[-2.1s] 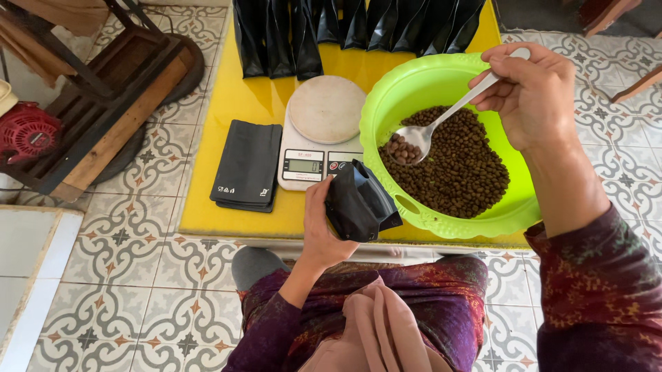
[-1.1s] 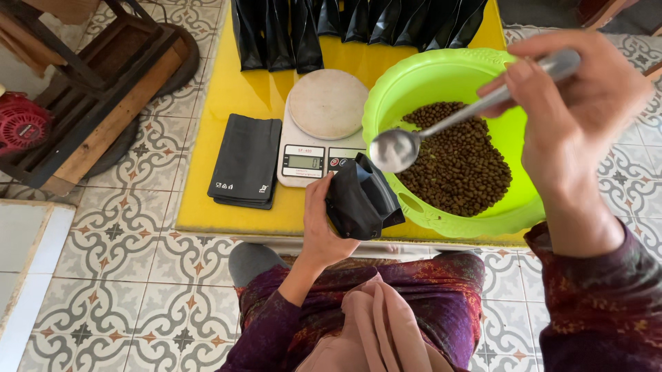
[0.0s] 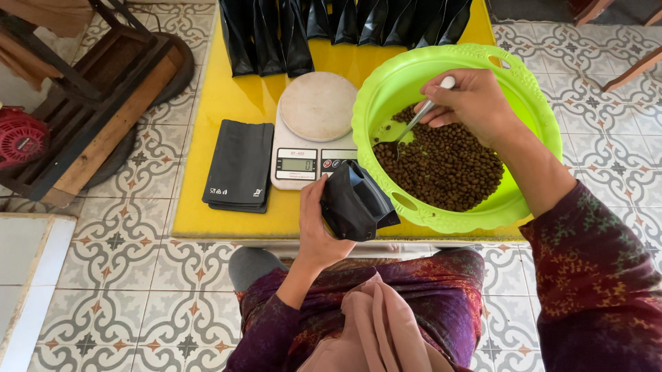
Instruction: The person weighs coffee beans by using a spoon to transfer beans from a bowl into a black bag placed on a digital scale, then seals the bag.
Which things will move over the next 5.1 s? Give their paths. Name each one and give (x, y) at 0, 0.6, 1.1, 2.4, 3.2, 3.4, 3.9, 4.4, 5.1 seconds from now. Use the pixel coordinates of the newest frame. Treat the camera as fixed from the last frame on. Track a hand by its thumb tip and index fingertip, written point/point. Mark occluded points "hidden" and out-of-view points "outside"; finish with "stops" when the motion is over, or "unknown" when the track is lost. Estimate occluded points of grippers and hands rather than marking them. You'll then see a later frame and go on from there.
metal spoon: (419, 116) (437, 107) (438, 114) (441, 100) (432, 114) (449, 107) (455, 127) (460, 143) (423, 105)
right hand: (425, 90)/(422, 94) (466, 60)/(461, 60) (471, 62)/(460, 57) (464, 61)/(461, 58) (459, 75)/(456, 76) (484, 65)/(482, 61) (498, 72)/(491, 62) (516, 104)/(516, 93) (442, 84)/(438, 85)

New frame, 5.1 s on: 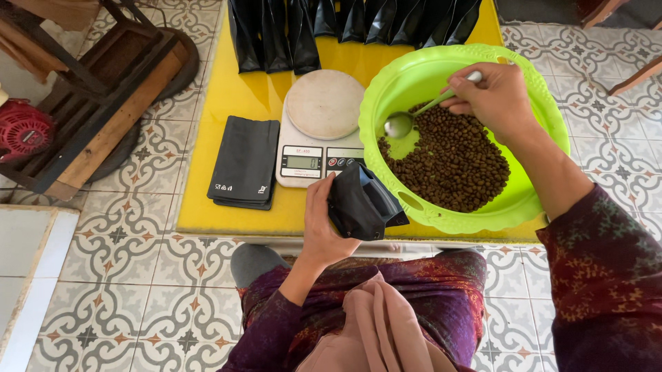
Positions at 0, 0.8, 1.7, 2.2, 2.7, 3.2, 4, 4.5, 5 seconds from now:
metal spoon: (429, 105) (460, 114) (453, 169) (472, 120) (446, 119) (441, 130) (468, 131) (453, 172) (456, 116)
right hand: (449, 84)/(445, 85) (497, 80)/(493, 77) (497, 138)/(492, 128) (515, 84)/(515, 77) (466, 96)/(462, 95) (468, 101)/(464, 99) (520, 89)/(515, 78) (506, 146)/(503, 138) (482, 89)/(480, 82)

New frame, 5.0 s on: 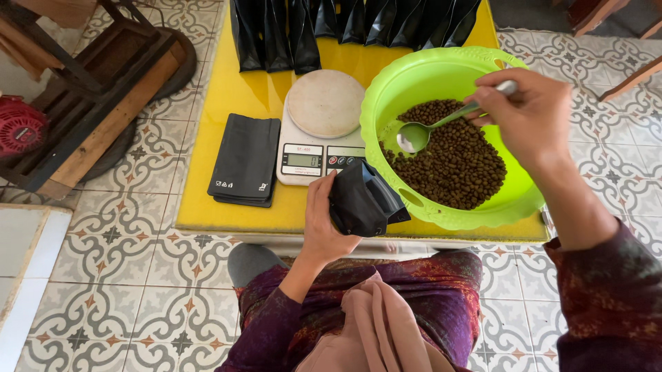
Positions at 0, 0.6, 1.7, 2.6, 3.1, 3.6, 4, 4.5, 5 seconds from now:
metal spoon: (453, 117) (425, 134) (469, 131) (453, 185) (453, 120) (433, 144) (457, 134) (473, 127) (458, 149)
right hand: (479, 90)/(477, 84) (442, 114)/(437, 112) (520, 93)/(514, 87) (491, 172)/(495, 160) (473, 101)/(472, 96) (453, 124)/(447, 118) (492, 104)/(489, 101) (524, 92)/(519, 83) (506, 113)/(502, 102)

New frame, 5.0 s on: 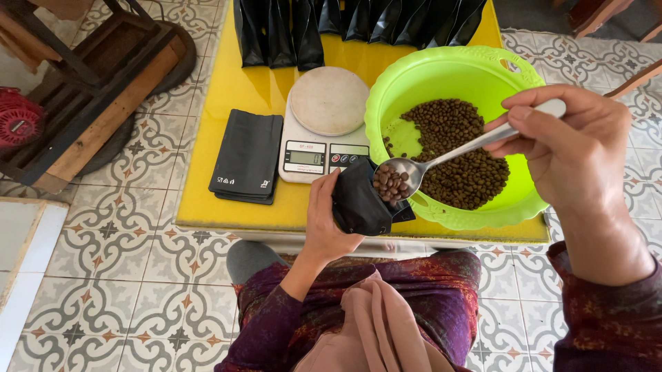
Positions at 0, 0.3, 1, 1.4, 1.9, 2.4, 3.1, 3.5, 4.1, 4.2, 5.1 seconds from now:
metal spoon: (462, 150) (452, 192) (439, 123) (435, 145) (467, 132) (477, 126) (469, 137) (462, 145) (482, 158) (484, 134) (462, 140)
right hand: (512, 115)/(508, 103) (500, 185)/(500, 170) (461, 111)/(455, 103) (453, 129)/(445, 124) (507, 101)/(504, 97) (527, 92)/(524, 89) (523, 102)/(519, 94) (514, 107)/(513, 98) (540, 142)/(543, 133) (528, 110)/(531, 104) (496, 113)/(494, 107)

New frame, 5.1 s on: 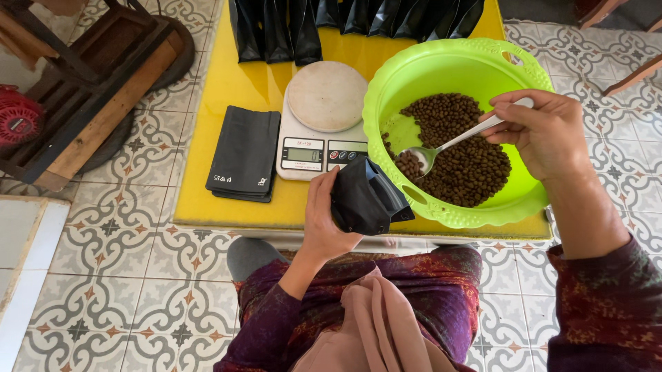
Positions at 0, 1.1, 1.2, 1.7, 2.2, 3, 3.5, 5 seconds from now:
metal spoon: (461, 136) (465, 141) (465, 141) (452, 201) (457, 112) (455, 143) (479, 128) (463, 139)
right hand: (496, 109)/(494, 102) (520, 103)/(517, 93) (519, 102)/(517, 93) (504, 197)/(499, 186) (480, 92)/(481, 85) (474, 117)/(466, 112) (518, 91)/(514, 88) (511, 96)/(508, 87)

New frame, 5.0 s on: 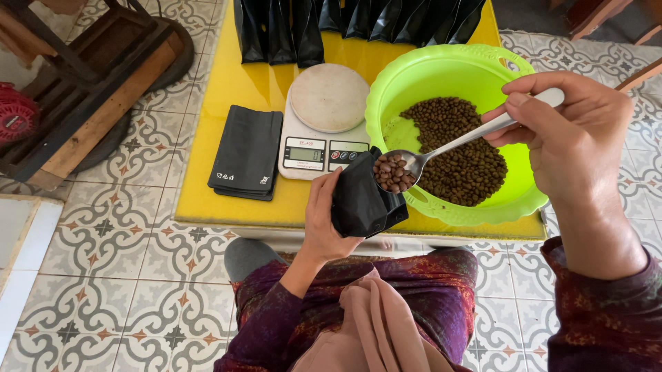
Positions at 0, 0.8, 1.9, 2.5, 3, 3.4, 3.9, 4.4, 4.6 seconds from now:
metal spoon: (462, 139) (493, 136) (500, 141) (475, 145) (457, 214) (482, 128) (459, 158) (473, 145) (483, 137)
open black pouch bag: (366, 196) (365, 211) (369, 193) stops
left hand: (367, 224)/(340, 170) (364, 217)/(330, 191) (371, 221)/(341, 176) (378, 224)/(346, 173) (379, 225)/(347, 176) (377, 224)/(348, 175) (370, 220)/(348, 173) stops
right hand: (509, 98)/(506, 90) (557, 111)/(560, 107) (546, 118)/(547, 115) (532, 111)/(530, 106) (495, 200)/(502, 193) (513, 107)/(511, 102) (478, 138)/(473, 133) (511, 116)/(509, 108) (525, 106)/(520, 97)

